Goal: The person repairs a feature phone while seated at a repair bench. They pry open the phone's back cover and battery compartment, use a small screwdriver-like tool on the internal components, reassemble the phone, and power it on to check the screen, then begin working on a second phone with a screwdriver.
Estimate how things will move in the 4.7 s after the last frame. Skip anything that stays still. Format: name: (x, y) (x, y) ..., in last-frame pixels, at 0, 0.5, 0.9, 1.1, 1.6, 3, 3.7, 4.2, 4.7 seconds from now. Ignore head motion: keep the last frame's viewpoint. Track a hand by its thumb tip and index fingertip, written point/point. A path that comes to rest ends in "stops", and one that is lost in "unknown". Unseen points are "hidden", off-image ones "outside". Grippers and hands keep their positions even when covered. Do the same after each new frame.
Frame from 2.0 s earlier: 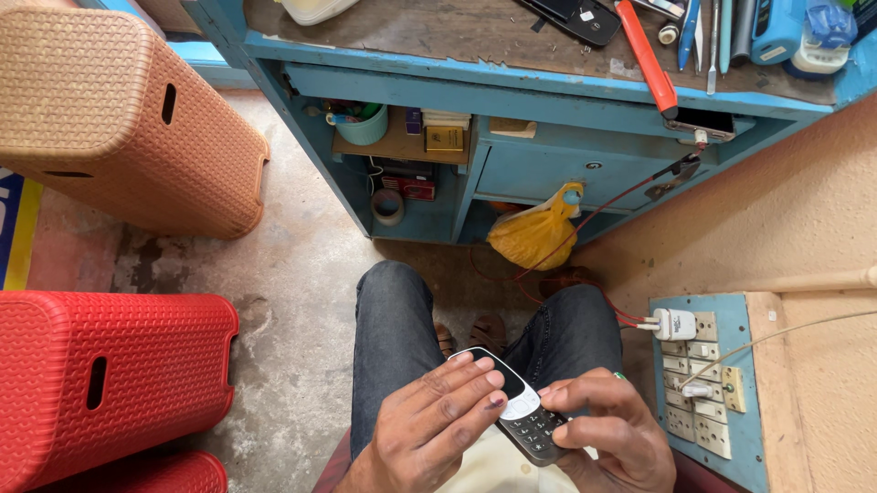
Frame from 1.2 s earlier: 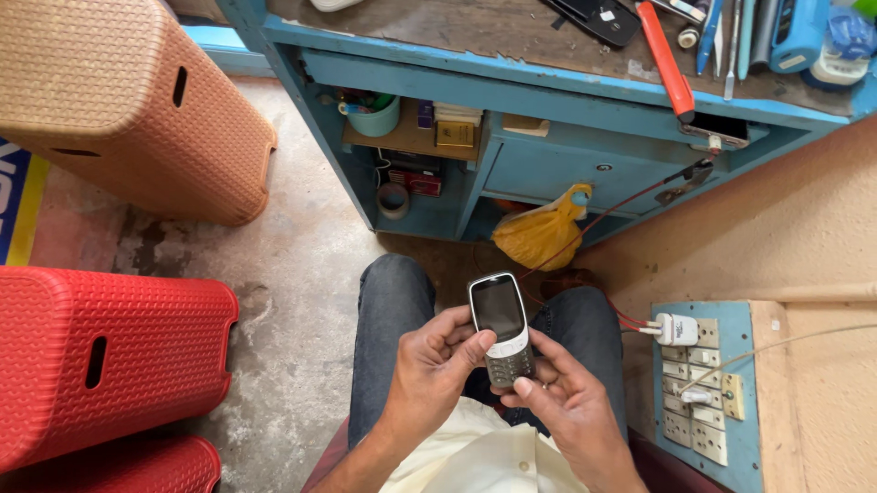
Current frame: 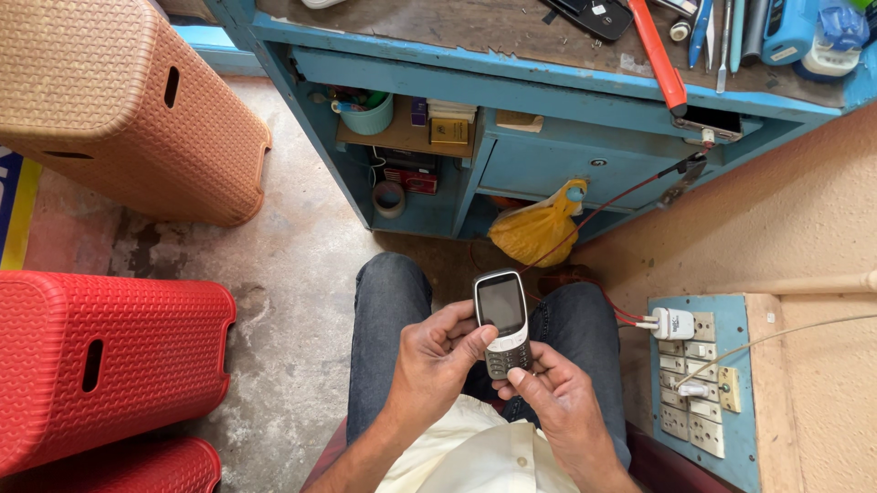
white and black feature phone: (503, 326) (503, 326) (502, 326) (502, 328) (503, 340) (441, 318) (450, 297) (451, 303) (456, 298)
small white SIM card: (599, 8) (599, 8) (599, 8) (599, 8) (599, 8) hidden hidden hidden (510, 186)
left hand: (490, 331)/(495, 310) (490, 331)/(494, 310) (488, 331)/(494, 309) (487, 332)/(494, 311) (488, 335)/(498, 316) (426, 283)/(457, 256) (432, 270)/(458, 239) (439, 275)/(462, 246) (441, 266)/(468, 244)
right hand: (515, 374)/(504, 355) (515, 373)/(504, 356) (515, 374)/(503, 356) (514, 374)/(502, 356) (527, 358)/(517, 343) (599, 28)/(612, 20) (604, 25)/(621, 17) (599, 28)/(616, 24) (534, 186)/(532, 172)

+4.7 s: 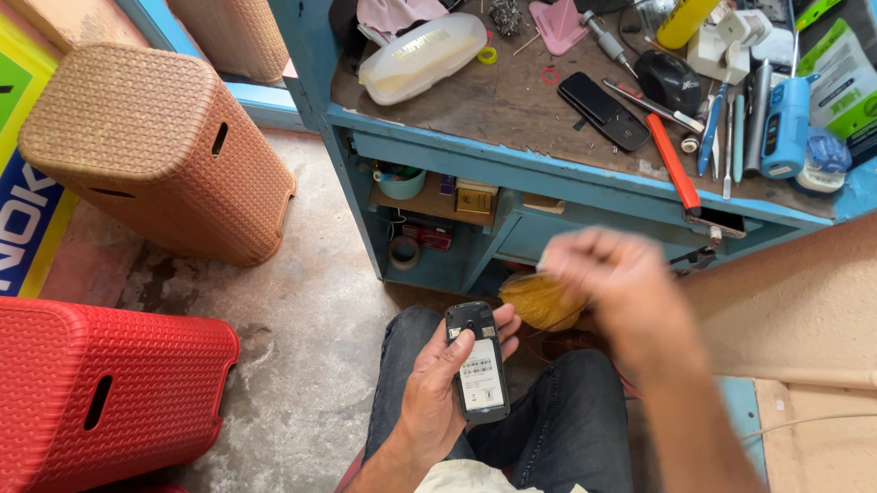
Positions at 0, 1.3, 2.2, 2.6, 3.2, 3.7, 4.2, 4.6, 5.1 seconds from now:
white and black feature phone: (477, 363) (483, 371) (462, 367) (464, 388) (457, 388) (459, 383) (487, 361) (498, 364) (489, 362)
black phone battery: (586, 96) (586, 96) (586, 96) (586, 96) (592, 104) outside (555, 354) (523, 382) (509, 392)
small white SIM card: (540, 266) (498, 343) hidden hidden hidden hidden hidden hidden hidden
left hand: (465, 331)/(489, 310) (477, 348)/(497, 323) (452, 337)/(471, 316) (456, 356)/(474, 333) (449, 356)/(467, 336) (449, 347)/(471, 333) (448, 320)/(488, 300) (451, 321)/(498, 300) (495, 363)/(479, 293)
right hand: (557, 262)/(553, 249) (509, 343)/(504, 332) (593, 199)/(587, 183) (613, 124)/(562, 80) (617, 135)/(574, 82) (696, 21)/outside (578, 349)/(550, 321) (546, 401)/(550, 379) (518, 422)/(527, 379)

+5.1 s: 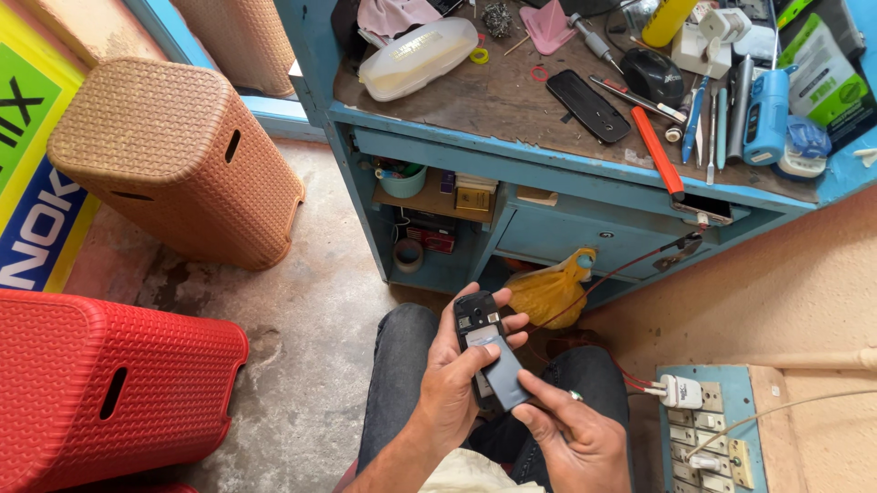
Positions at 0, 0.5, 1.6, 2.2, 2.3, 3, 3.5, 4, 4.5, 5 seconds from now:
white and black feature phone: (486, 349) (507, 376) (519, 373) (508, 381) (511, 378) (509, 378) stops
left hand: (492, 349)/(477, 284) (505, 380)/(513, 309) (503, 369)/(485, 304) (494, 316)/(500, 331) (504, 341)/(500, 327) (509, 338)/(511, 323) (507, 338)/(509, 323) (500, 328)/(505, 326) (486, 328)/(503, 323) (498, 340)/(505, 323)
right hand: (517, 411)/(525, 369) (510, 402)/(528, 388) (538, 392)/(519, 391) (528, 399)/(511, 399) (530, 398)/(513, 398) (528, 397)/(510, 399) stops

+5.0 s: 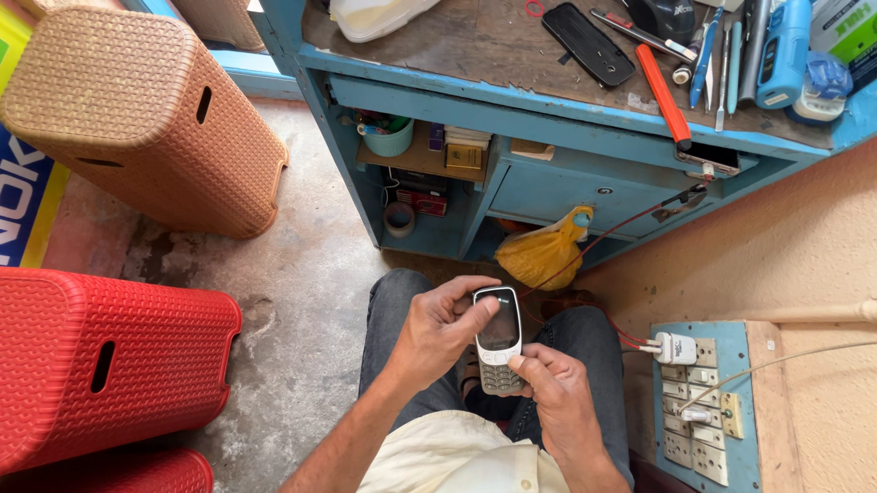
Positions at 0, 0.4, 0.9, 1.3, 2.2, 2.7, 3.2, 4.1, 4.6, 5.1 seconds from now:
white and black feature phone: (499, 341) (498, 342) (497, 342) (504, 337) (498, 330) (510, 358) (508, 358) (510, 363) (507, 370) (507, 370)
left hand: (492, 302)/(499, 285) (493, 300)/(498, 287) (491, 293)/(497, 285) (488, 330)/(497, 321) (482, 327)/(489, 322) (499, 350)/(502, 344) (495, 351)/(497, 344) (494, 354)/(499, 348) (487, 352)/(495, 355) (487, 352)/(494, 354)
right hand: (517, 358)/(502, 361) (516, 360)/(502, 364) (516, 359)/(498, 361) (523, 353)/(507, 355) (522, 346)/(504, 334) (516, 315)/(516, 301) (508, 323)/(516, 298) (527, 317)/(522, 301) (545, 322)/(526, 306) (542, 321)/(523, 307)

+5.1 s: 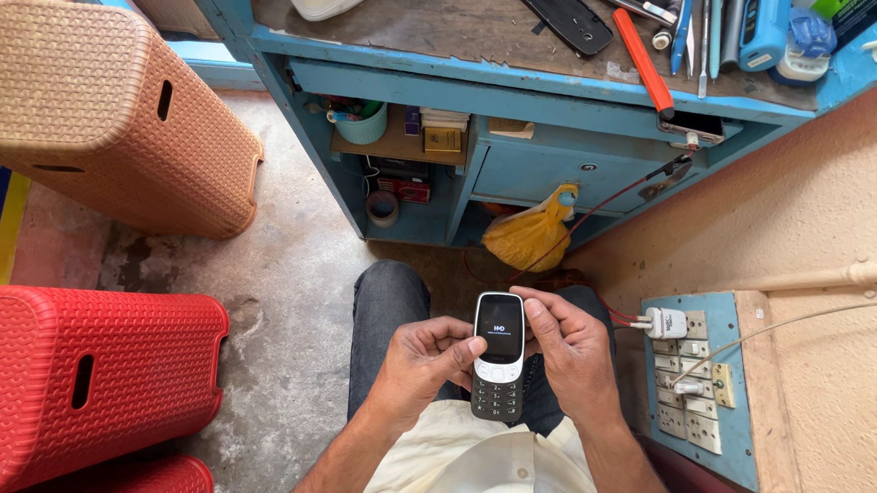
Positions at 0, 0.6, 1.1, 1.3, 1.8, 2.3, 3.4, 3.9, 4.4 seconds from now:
white and black feature phone: (499, 356) (491, 319) (497, 302) (493, 295) (478, 276) (473, 284) stops
left hand: (477, 340)/(485, 341) (473, 314)/(482, 308) (483, 296)/(492, 288) (479, 288)/(488, 283) (462, 269)/(471, 265) (457, 283)/(465, 277) stops
right hand: (531, 305)/(511, 292) (510, 323)/(494, 312) (517, 313)/(496, 306) (513, 305)/(492, 305) (490, 299)/(478, 284) (479, 322)/(471, 307) (485, 320)/(479, 299) stops

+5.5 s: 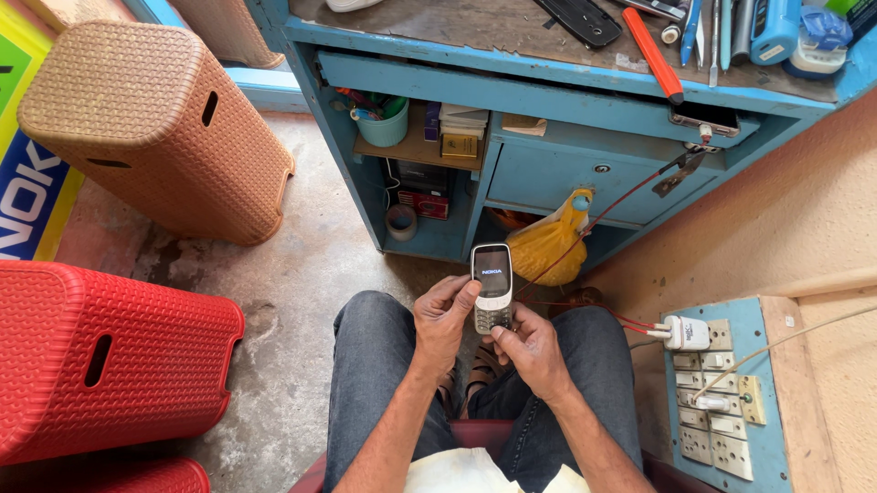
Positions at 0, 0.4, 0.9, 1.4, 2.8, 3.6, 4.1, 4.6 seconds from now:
left hand: (475, 287)/(484, 281) (475, 288)/(484, 279) (475, 288)/(484, 280) (475, 288)/(483, 281) (474, 288)/(483, 280) (475, 289)/(484, 280) (492, 298)/(496, 291) (471, 287)/(479, 280)
right hand: (497, 328)/(489, 320) (496, 328)/(490, 320) (496, 329)/(490, 319) (496, 329)/(489, 319) (497, 330)/(489, 320) (504, 323)/(494, 319) (520, 310)/(506, 316) (496, 332)/(487, 319)

